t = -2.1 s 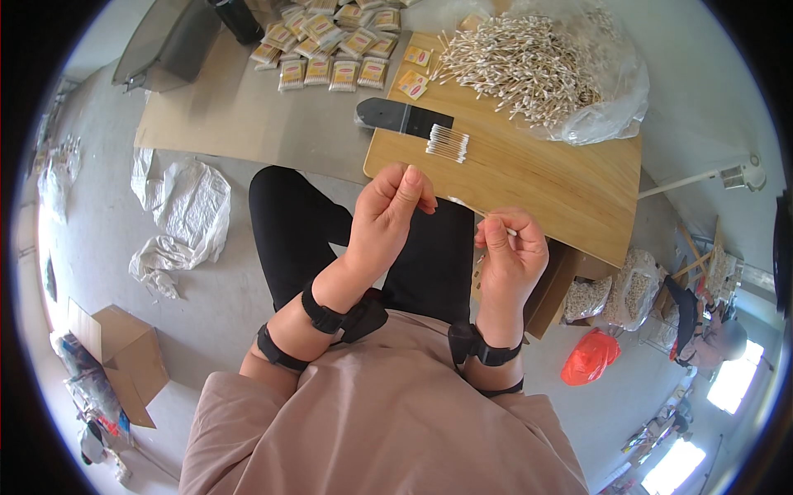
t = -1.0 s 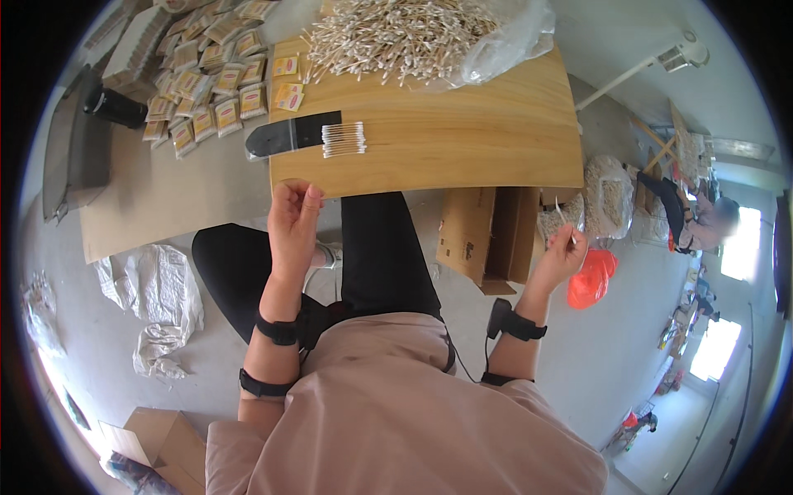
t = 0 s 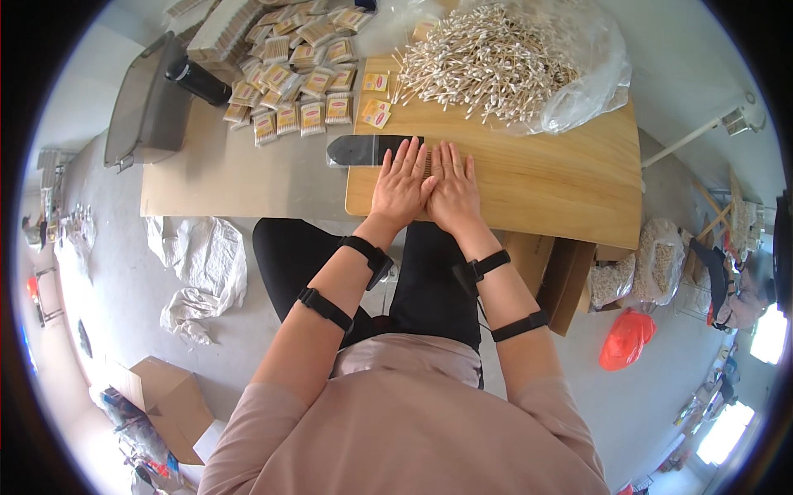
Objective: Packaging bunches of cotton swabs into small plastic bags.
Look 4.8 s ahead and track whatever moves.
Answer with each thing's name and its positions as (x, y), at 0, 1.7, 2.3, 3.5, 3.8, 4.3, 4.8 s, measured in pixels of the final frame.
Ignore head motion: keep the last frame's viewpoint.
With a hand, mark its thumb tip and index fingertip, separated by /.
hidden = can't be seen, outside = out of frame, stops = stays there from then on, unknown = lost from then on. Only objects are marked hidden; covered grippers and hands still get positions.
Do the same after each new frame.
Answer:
bunch of cotton swabs: (429, 162) (428, 166) (429, 165) (404, 155) (397, 153) (385, 150) (371, 149)
right hand: (428, 179)/(436, 149) (453, 178)/(445, 168) (448, 178)/(447, 155) (416, 172)/(425, 141) unknown

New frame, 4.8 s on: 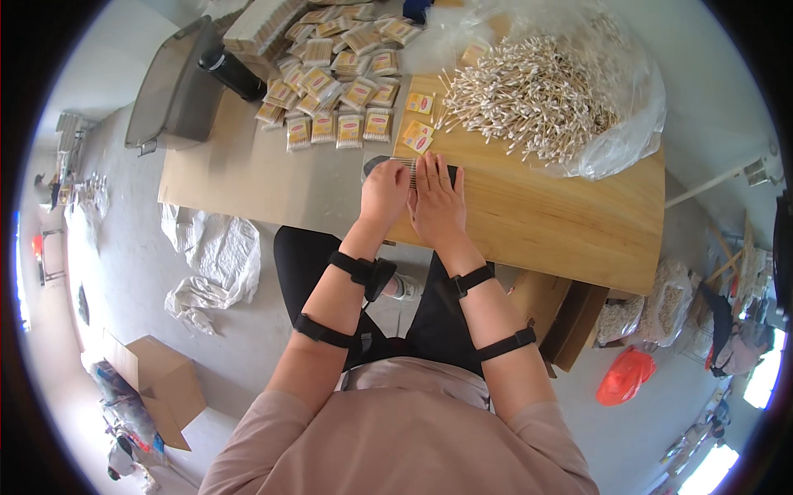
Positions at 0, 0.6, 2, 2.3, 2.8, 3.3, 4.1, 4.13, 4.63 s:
yellow label card: (416, 136) (416, 136) (425, 135) (435, 169) (411, 176) stops
left hand: (403, 169)/(398, 173) (374, 148)/(394, 136) (379, 140)/(402, 131) (378, 138)/(399, 130) (376, 137)/(400, 129) (353, 141)/(382, 129) (422, 172)/(428, 161) (438, 180)/(439, 168) (459, 195)/(461, 183)
right hand: (412, 193)/(424, 159) (410, 203)/(440, 172) (434, 144)/(449, 142) (444, 165)/(452, 164) (424, 166)/(429, 167) (423, 165)/(426, 168) (519, 165)/(529, 156) (540, 165)/(551, 155) (549, 133)/(576, 128)

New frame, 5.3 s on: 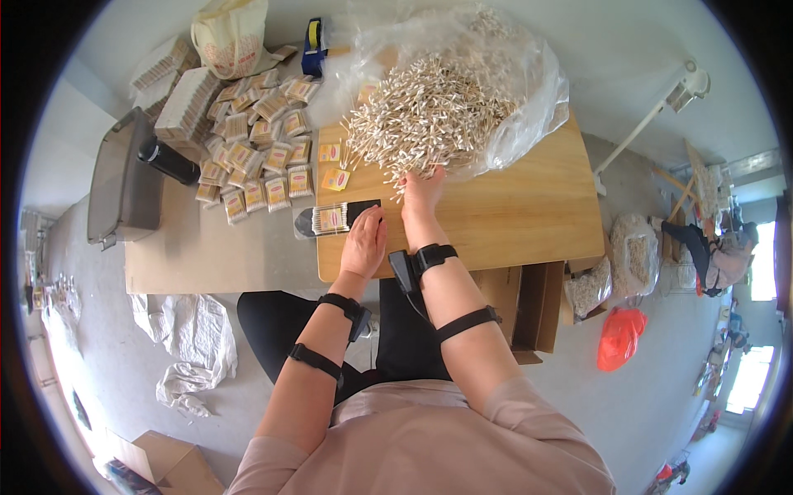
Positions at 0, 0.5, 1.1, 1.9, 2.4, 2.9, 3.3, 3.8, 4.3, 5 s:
small bunch of cotton swabs: hidden hidden (407, 189) (405, 223) (408, 221) (403, 235) (398, 234) stops
left hand: (383, 224)/(382, 213) (378, 221)/(377, 207) (393, 227)/(390, 218) (383, 241)/(388, 234) (375, 229)/(375, 225) (380, 236)/(383, 234) (379, 233)/(380, 229) (379, 232)/(380, 230) (375, 234)/(377, 226) (389, 234)/(385, 222)
right hand: (406, 174)/(425, 159) (419, 197)/(431, 174) (417, 197)/(421, 195) (441, 217)/(440, 212) (437, 222)/(437, 220) (447, 231)/(447, 230) (426, 225)/(425, 216) (421, 220)/(423, 216) (423, 232)/(424, 230) (417, 222)/(418, 217)

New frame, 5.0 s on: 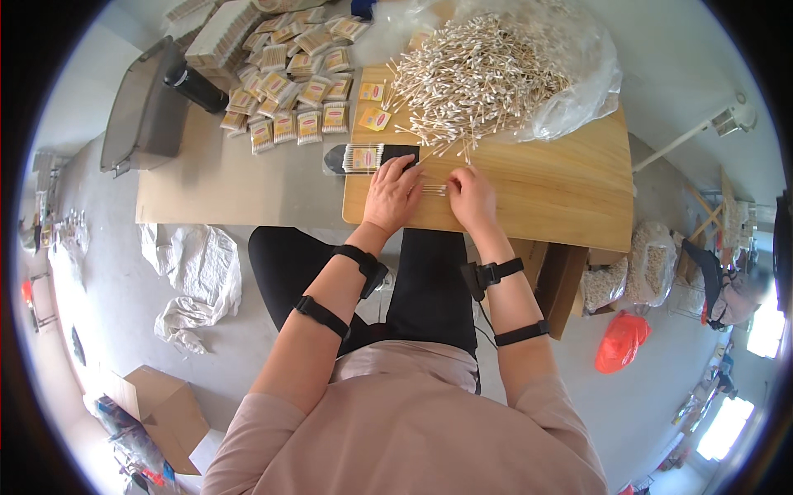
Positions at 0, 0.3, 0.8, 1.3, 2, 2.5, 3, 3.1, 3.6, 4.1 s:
right hand: (452, 178)/(454, 174) (446, 163)/(447, 156) (470, 176)/(474, 175) (460, 177)/(460, 175) (445, 173)/(448, 171) (436, 175)/(444, 172) (445, 169)/(455, 169) (457, 160)/(469, 162) (458, 178)/(464, 179) (486, 165)/(491, 167)

